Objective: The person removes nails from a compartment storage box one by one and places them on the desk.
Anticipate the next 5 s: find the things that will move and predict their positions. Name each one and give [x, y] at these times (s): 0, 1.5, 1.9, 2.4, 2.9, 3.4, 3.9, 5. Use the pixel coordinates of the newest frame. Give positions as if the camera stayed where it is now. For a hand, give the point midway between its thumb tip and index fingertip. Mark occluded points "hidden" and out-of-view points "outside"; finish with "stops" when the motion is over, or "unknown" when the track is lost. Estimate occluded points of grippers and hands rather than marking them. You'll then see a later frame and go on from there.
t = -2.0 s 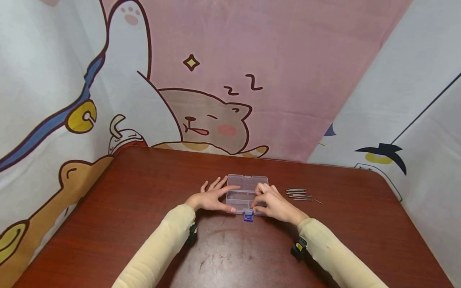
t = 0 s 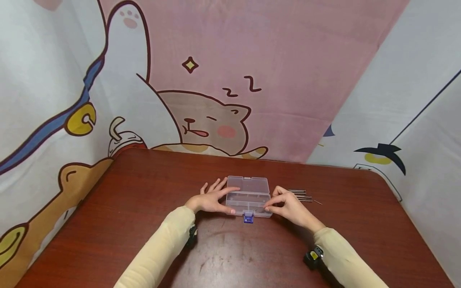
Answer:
small silver nail: hidden [257, 204] [261, 194] [268, 190] [287, 189] [305, 189] [308, 198] [315, 200]
right hand: [270, 210] [264, 206] [267, 195] [273, 191] [295, 189] [312, 189] [313, 197] [320, 200]

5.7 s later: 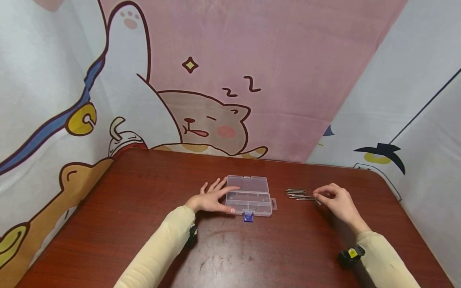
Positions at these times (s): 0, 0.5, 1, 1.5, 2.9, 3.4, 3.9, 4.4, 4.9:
small silver nail: hidden hidden hidden hidden hidden [253, 208] [252, 208] [255, 207] [266, 203]
right hand: [319, 195] [298, 199] [278, 205] [264, 208] [260, 212] [262, 212] [260, 213] [262, 212] [274, 208]

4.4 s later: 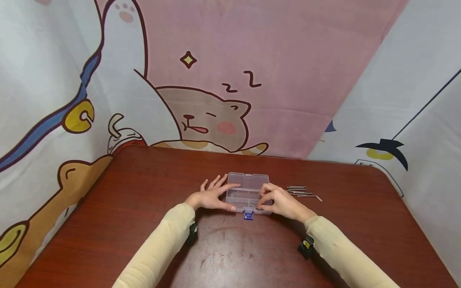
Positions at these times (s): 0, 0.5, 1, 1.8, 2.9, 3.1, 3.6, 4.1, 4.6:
small silver nail: [256, 204] [266, 201] [276, 198] [301, 197] [319, 200] stops
right hand: [263, 209] [274, 205] [287, 201] [312, 200] [328, 202] [327, 201] [310, 205] [291, 207] [277, 206]

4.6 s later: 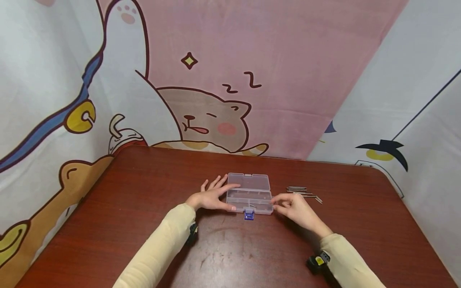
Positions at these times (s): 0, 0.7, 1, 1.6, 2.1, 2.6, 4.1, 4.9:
small silver nail: hidden hidden hidden hidden hidden [252, 205] [271, 194] [290, 195]
right hand: [277, 206] [262, 207] [261, 207] [259, 207] [259, 206] [257, 207] [277, 195] [299, 197]

